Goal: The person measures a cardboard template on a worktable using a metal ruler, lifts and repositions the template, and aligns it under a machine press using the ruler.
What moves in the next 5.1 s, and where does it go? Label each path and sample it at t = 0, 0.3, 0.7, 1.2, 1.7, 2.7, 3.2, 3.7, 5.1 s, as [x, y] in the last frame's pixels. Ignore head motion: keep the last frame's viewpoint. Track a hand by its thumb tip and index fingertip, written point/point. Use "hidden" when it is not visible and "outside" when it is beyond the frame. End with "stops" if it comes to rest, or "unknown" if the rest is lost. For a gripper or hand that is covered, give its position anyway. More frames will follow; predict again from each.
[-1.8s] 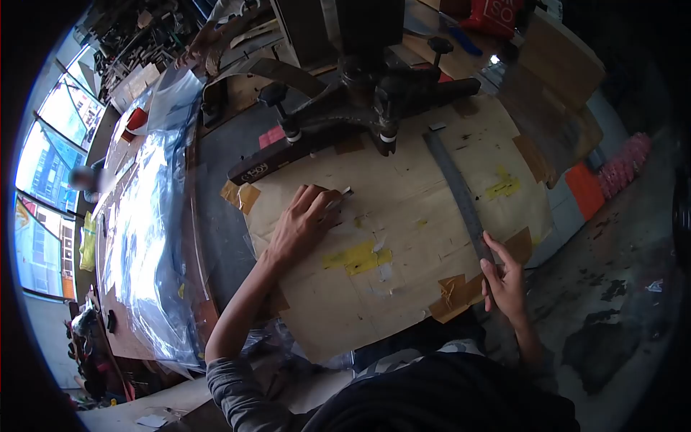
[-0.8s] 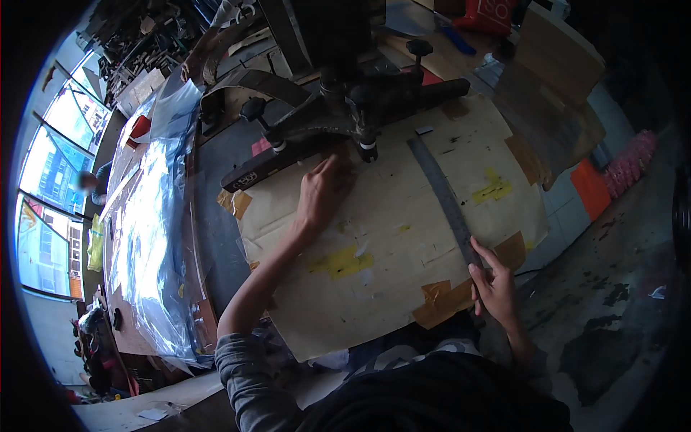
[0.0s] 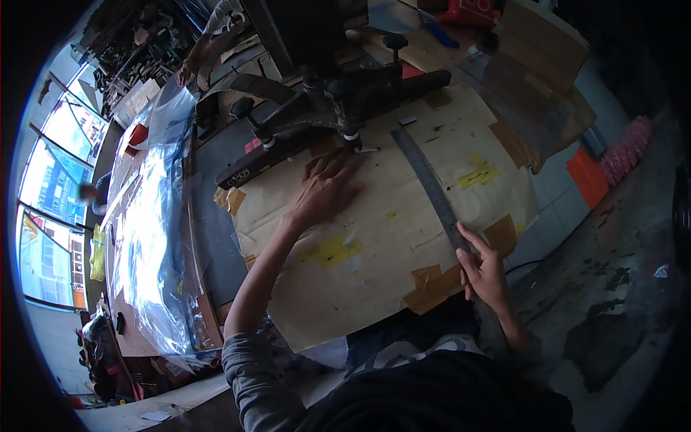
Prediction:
small grey guide strip: [367, 150] [381, 141] [383, 139] hidden hidden hidden hidden hidden hidden
left hand: [357, 187]/[357, 158] [377, 175]/[367, 142] [384, 185]/[378, 145] [402, 173]/[400, 140] [410, 154]/[399, 134] [385, 131]/[393, 119] [392, 123]/[395, 119] [392, 124]/[391, 122] [396, 116]/[398, 118]

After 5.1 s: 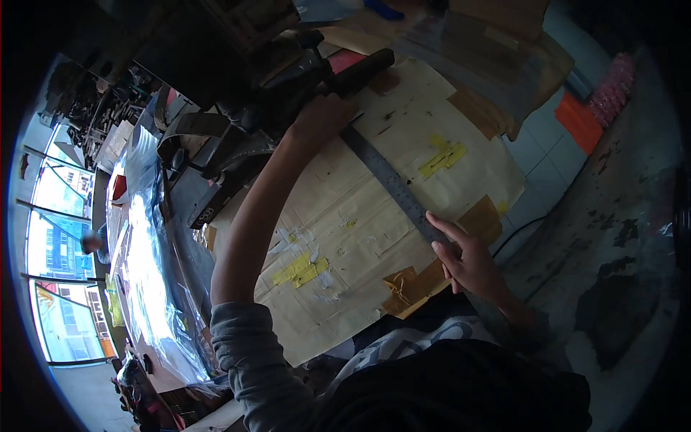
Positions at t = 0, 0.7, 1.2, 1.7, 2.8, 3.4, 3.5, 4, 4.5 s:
long metal ruler: [417, 214] [412, 217] [407, 224] [400, 231] [393, 240] [391, 238] [391, 238] [386, 241] [376, 247]
left hand: [338, 115]/[342, 116] [340, 120]/[344, 119] [335, 125]/[338, 125] [327, 132]/[331, 130] [327, 134]/[327, 132] [325, 131]/[323, 133] [332, 128]/[328, 129] [283, 202]/[273, 203] [290, 241]/[278, 226]
right hand: [435, 246]/[429, 217] [431, 251]/[425, 221] [427, 257]/[419, 227] [420, 264]/[414, 235] [412, 271]/[406, 244] [412, 271]/[405, 243] [411, 271]/[405, 243] [408, 273]/[402, 246] [396, 281]/[390, 254]

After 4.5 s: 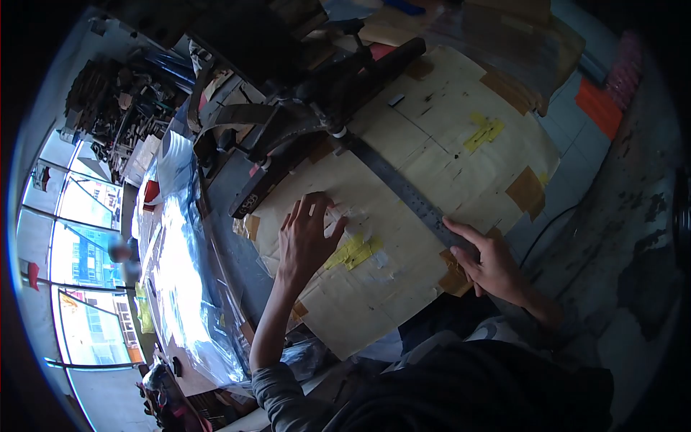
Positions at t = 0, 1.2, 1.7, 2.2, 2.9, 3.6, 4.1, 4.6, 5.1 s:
long metal ruler: [432, 218] [381, 250] [364, 261] [352, 269] [348, 271] [352, 266] [354, 265] [360, 261] [363, 258]
small grey guide strip: [341, 149] [320, 167] [311, 178] [311, 178] [305, 182] [308, 179] [311, 177] stops
left hand: [341, 221]/[329, 206] [318, 219]/[306, 205] [314, 219]/[305, 211] [312, 218]/[302, 213] [308, 217]/[295, 189] [308, 216]/[300, 186] [301, 209]/[300, 188] [298, 191]/[306, 180] [299, 194]/[312, 175]
right hand: [454, 251]/[446, 225] [430, 272]/[424, 243] [420, 281]/[416, 251] [411, 289]/[407, 259] stops

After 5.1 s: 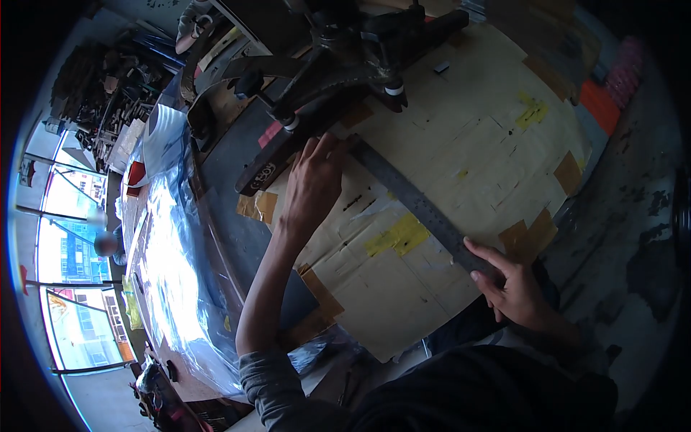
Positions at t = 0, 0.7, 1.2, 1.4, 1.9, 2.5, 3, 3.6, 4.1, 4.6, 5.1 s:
long metal ruler: [451, 240] [451, 240] [453, 241] [480, 235] [555, 69] [550, 50] stops
taped cardboard template: [443, 183] [443, 183] [443, 183] [443, 183] [443, 183] [434, 180] [439, 178] [471, 220] [488, 253] [360, 12] [356, 1]
left hand: [333, 164]/[351, 141] [340, 168]/[353, 137] [340, 170]/[354, 140] [341, 173]/[354, 141] [365, 226]/[354, 183] [441, 333]/[430, 297] [397, 347]/[405, 321] [419, 393]/[417, 390] [386, 421]/[361, 427] [415, 189]/[389, 163] [399, 161]/[381, 148]
right hand: [474, 278]/[467, 245] [474, 281]/[466, 248] [477, 282]/[468, 247] [508, 279]/[501, 246] [556, 76]/[548, 45] [516, 47]/[507, 21] [563, 175]/[548, 169] [611, 207]/[596, 194] [642, 214]/[624, 200] unknown

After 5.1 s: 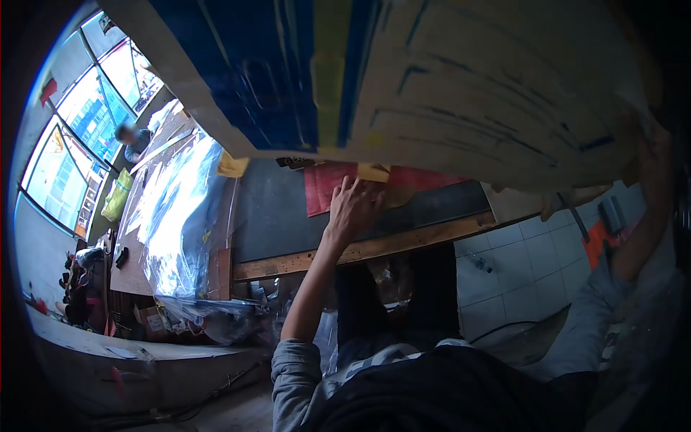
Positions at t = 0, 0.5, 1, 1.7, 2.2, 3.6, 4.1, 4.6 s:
taped cardboard template: [410, 86] [401, 280] [388, 318] [371, 326] [398, 327] [241, 264] [216, 241] [233, 229]
left hand: [380, 193]/[374, 182] [328, 226]/[335, 217] [326, 230]/[338, 202] [284, 256]/[295, 211] [226, 279]/[230, 263] [154, 333]/[151, 326] [105, 314]/[106, 305] [132, 289]/[132, 282]
right hand: [622, 119]/[618, 104] [548, 296]/[535, 274] [503, 350]/[471, 357] [503, 274]/[500, 272] [506, 240]/[505, 235] [332, 181]/[334, 185] [341, 202]/[341, 200] [358, 196]/[359, 186]

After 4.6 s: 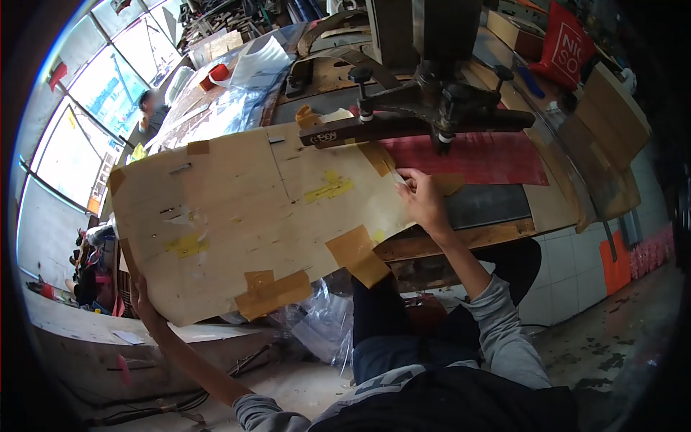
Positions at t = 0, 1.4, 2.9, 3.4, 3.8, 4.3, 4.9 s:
taped cardboard template: [250, 218] [140, 211] [190, 184] [183, 194] [186, 191] [187, 186] [201, 223]
left hand: [138, 278]/[139, 269] [145, 340]/[136, 334] [165, 295]/[169, 287] [166, 301]/[171, 290] [167, 304]/[172, 293] [168, 300]/[173, 291] [183, 352]/[184, 344]
right hand: [394, 186]/[395, 175] [456, 182]/[471, 151] [443, 182]/[457, 156] [429, 203]/[417, 196] [436, 195]/[428, 192] [428, 217]/[417, 203] [398, 185]/[392, 159]

